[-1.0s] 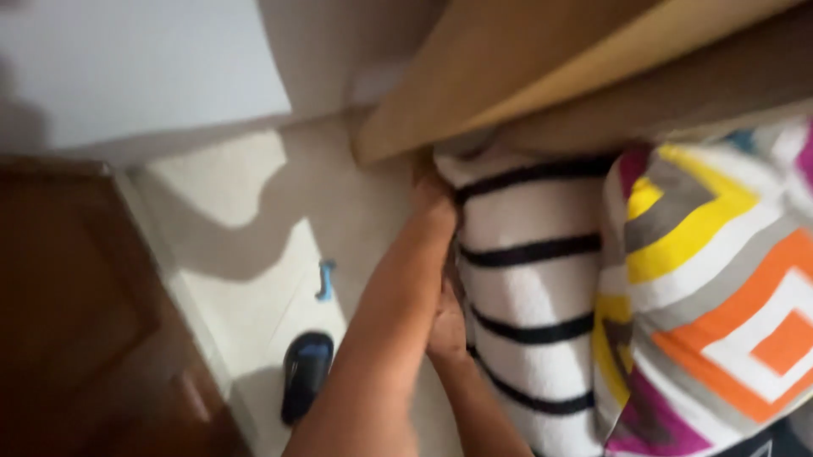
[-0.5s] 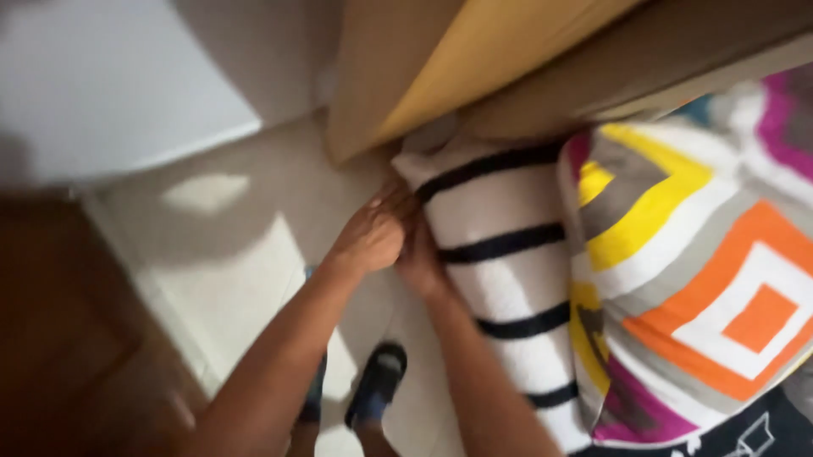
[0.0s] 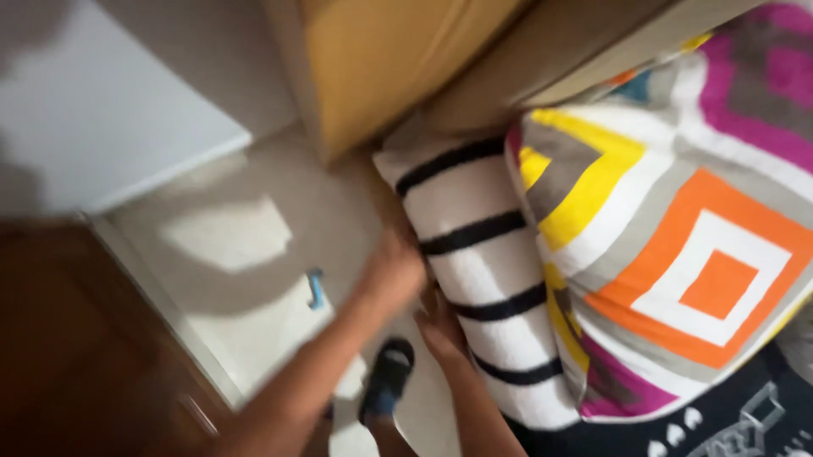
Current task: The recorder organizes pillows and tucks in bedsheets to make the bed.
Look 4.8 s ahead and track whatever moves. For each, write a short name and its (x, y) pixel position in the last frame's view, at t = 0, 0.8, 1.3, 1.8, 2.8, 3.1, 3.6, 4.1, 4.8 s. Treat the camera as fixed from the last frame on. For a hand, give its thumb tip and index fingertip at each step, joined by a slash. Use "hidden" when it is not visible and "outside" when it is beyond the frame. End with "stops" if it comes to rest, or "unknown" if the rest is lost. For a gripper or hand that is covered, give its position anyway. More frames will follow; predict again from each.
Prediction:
black and white Paris blanket: (489, 286) (504, 337) (487, 379) outside (604, 455) (617, 422) outside outside outside
left hand: (410, 260)/(411, 244) (425, 325)/(424, 323) (420, 364)/(426, 349) (400, 323)/(405, 312) (442, 355)/(445, 337) (475, 427)/(478, 418) (458, 426)/(452, 402) (507, 451)/(502, 429) outside
right hand: (423, 312)/(443, 284) (439, 385)/(443, 346) (441, 410)/(455, 377) (413, 438)/(423, 399) (472, 436)/(490, 405) (451, 411)/(461, 389) outside outside outside

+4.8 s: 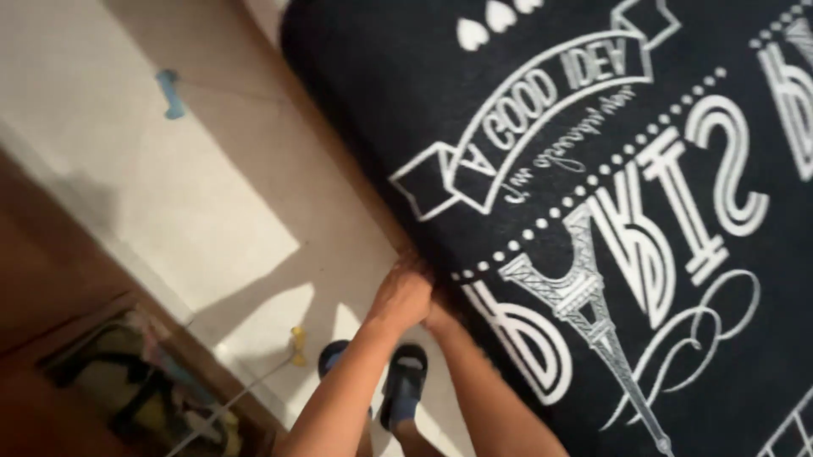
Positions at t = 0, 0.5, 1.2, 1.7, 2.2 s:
black and white Paris blanket: (584, 216) (592, 273) outside hidden hidden
left hand: (421, 296)/(423, 287) (417, 338)/(423, 311) (416, 439)/(432, 394) unknown
right hand: (411, 330)/(411, 309) (424, 364)/(440, 332) outside/(463, 416) outside unknown

